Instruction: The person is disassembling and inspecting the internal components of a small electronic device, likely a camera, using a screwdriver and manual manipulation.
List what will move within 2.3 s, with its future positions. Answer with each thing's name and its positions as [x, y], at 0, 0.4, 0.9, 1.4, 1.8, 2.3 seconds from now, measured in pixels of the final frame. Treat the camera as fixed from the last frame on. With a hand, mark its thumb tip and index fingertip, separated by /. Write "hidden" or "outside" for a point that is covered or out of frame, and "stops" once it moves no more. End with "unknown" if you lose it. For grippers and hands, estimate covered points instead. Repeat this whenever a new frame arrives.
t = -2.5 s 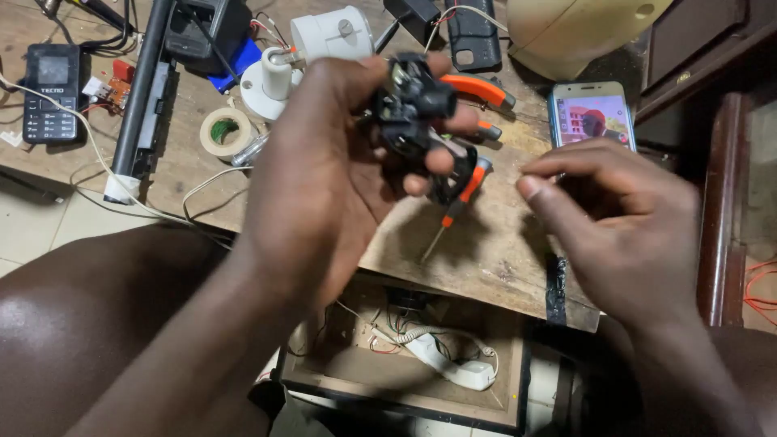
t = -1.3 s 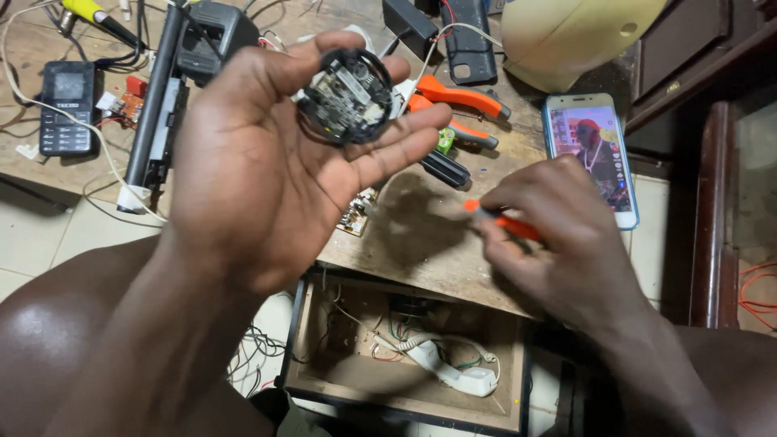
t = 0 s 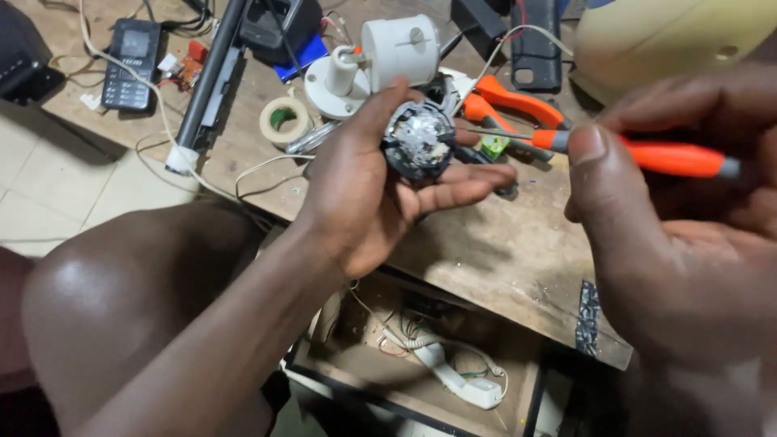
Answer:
orange and grey screwdriver: [595, 146] [594, 165] [618, 144] [653, 172] [679, 208] [682, 226]
round black camera module with circuit board: [419, 141] [432, 170] [442, 183] [480, 189] [501, 222] [507, 237]
black camera lens with mount: hidden hidden hidden [457, 189] [475, 215] [478, 237]
left hand: [392, 77]/[442, 111] [408, 110]/[473, 129] [403, 122]/[461, 144] [499, 232]/[497, 153] [525, 283]/[500, 191] [530, 305]/[488, 222]
right hand: [615, 149]/[663, 127] [576, 162]/[666, 130] [600, 152]/[604, 125] [708, 165]/[664, 142] [757, 175]/[705, 168] [766, 201]/[735, 171]

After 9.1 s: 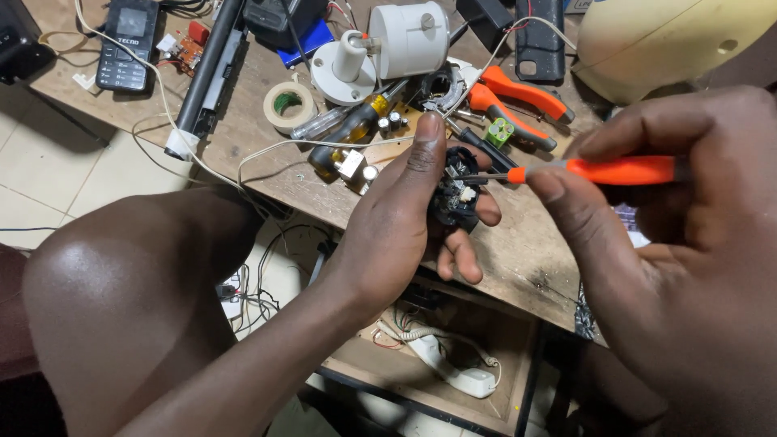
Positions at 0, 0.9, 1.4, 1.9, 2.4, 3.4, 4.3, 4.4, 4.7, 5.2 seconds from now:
orange and grey screwdriver: hidden hidden hidden [636, 161] [594, 180] [606, 190] [611, 177] [596, 181] stops
round black camera module with circuit board: [456, 191] [460, 189] [462, 189] [455, 185] [443, 179] [494, 198] [458, 167] [465, 169] [474, 172] [478, 175]
black LED ring board: hidden hidden hidden [474, 223] hidden hidden [474, 230] [484, 233] [490, 235] [490, 236]
left hand: [422, 122]/[484, 167] [414, 113]/[494, 171] [418, 112]/[500, 167] [428, 108]/[489, 167] [486, 216]/[470, 171] [501, 220]/[509, 187] [452, 114]/[490, 139] [431, 108]/[496, 137] [434, 108]/[505, 137] [436, 114]/[508, 139]

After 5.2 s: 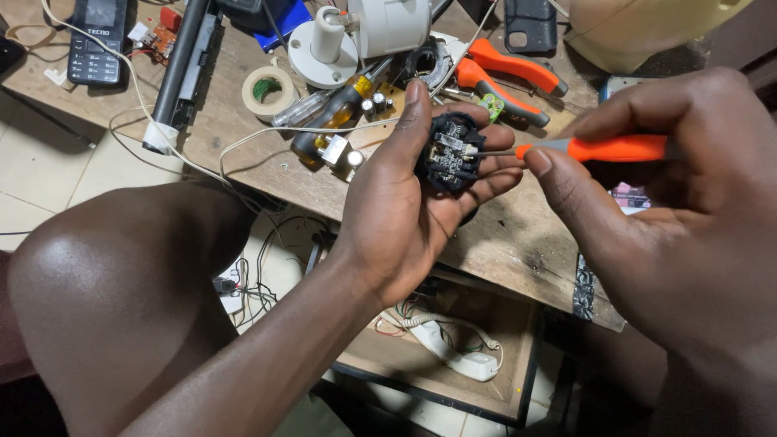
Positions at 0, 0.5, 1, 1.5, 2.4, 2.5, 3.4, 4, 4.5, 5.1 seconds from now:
orange and grey screwdriver: [568, 151] [551, 161] [553, 161] [545, 164] [554, 161] [551, 169] [555, 168] [558, 169] [572, 166] [622, 165]
left hand: [402, 90]/[480, 113] [400, 88]/[476, 116] [404, 88]/[475, 121] [404, 91]/[468, 125] [409, 91]/[466, 129] [408, 92]/[468, 130] [416, 94]/[472, 129] [418, 100]/[469, 135] [415, 96]/[472, 131] [492, 181]/[461, 130]
right hand: [536, 159]/[603, 121] [523, 167]/[563, 165] [529, 163]/[548, 149] [536, 187]/[552, 131] [511, 174]/[575, 150] [549, 190]/[561, 166] [519, 197]/[560, 147] [534, 176]/[559, 157] [547, 178]/[583, 146] [609, 181]/[652, 142]

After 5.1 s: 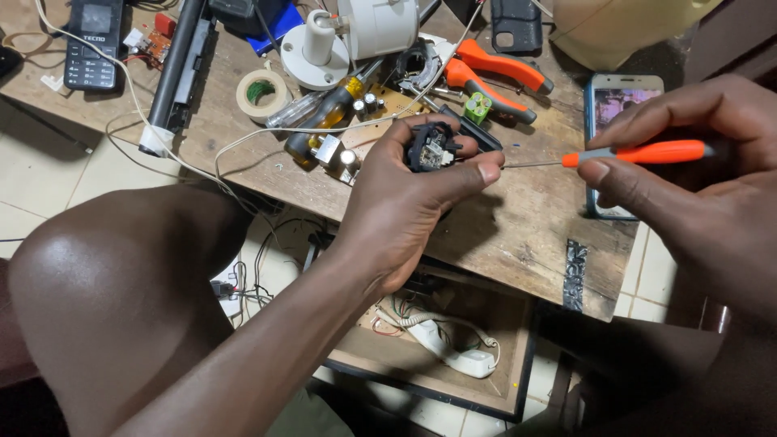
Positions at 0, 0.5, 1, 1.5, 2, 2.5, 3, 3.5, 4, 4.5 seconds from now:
orange and grey screwdriver: [609, 155] [610, 154] [616, 150] [601, 148] [538, 170] [549, 191] stops
round black camera module with circuit board: [433, 149] [442, 150] [454, 161] [445, 149] [449, 149] [471, 153] [499, 157] [522, 156] [541, 155] [556, 155]
black LED ring board: hidden hidden hidden hidden hidden hidden hidden hidden [458, 204] [484, 223]
black camera lens with mount: hidden hidden hidden hidden hidden hidden [477, 160] [472, 150] [472, 150] [452, 156]
left hand: [484, 175]/[454, 125] [491, 176]/[467, 136] [491, 188]/[474, 147] [494, 182]/[476, 138] [409, 90]/[479, 102] [450, 131]/[487, 105] [460, 151]/[488, 118] [464, 155]/[483, 128] [462, 162]/[487, 132] [463, 181]/[482, 155]
right hand: [600, 173]/[639, 133] [592, 170]/[625, 134] [601, 163]/[643, 132] [587, 144]/[616, 135] [535, 168]/[541, 163] [446, 222]/[483, 103] [499, 205]/[512, 120] [524, 205]/[535, 117] [546, 206]/[548, 118] [554, 206]/[566, 113]

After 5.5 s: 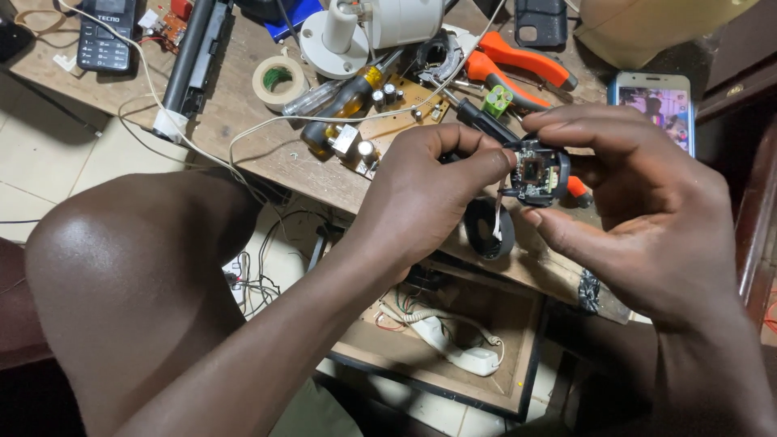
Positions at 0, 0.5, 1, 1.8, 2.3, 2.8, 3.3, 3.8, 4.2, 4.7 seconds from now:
round black camera module with circuit board: [538, 172] [534, 182] [531, 191] [535, 196] [540, 188] [550, 202] [551, 191] [540, 198] [544, 201] [550, 196]
black camera lens with mount: [452, 158] [456, 160] hidden hidden [466, 165] [465, 165] [464, 164] [464, 167] stops
left hand: [505, 163]/[507, 178] [500, 171]/[494, 193] [498, 178]/[490, 200] [506, 178]/[486, 208] [510, 170]/[499, 199] [518, 188]/[487, 217] [510, 182]/[510, 201] [510, 185]/[490, 203] [515, 184]/[493, 212] [513, 180]/[508, 203]
right hand: [535, 224]/[549, 139] [530, 230]/[542, 148] [525, 238]/[531, 160] [527, 241]/[534, 171] [527, 238]/[544, 167] [553, 253]/[557, 177] [548, 241]/[559, 163] [538, 249]/[538, 179] [543, 245]/[541, 173] [549, 240]/[546, 169]

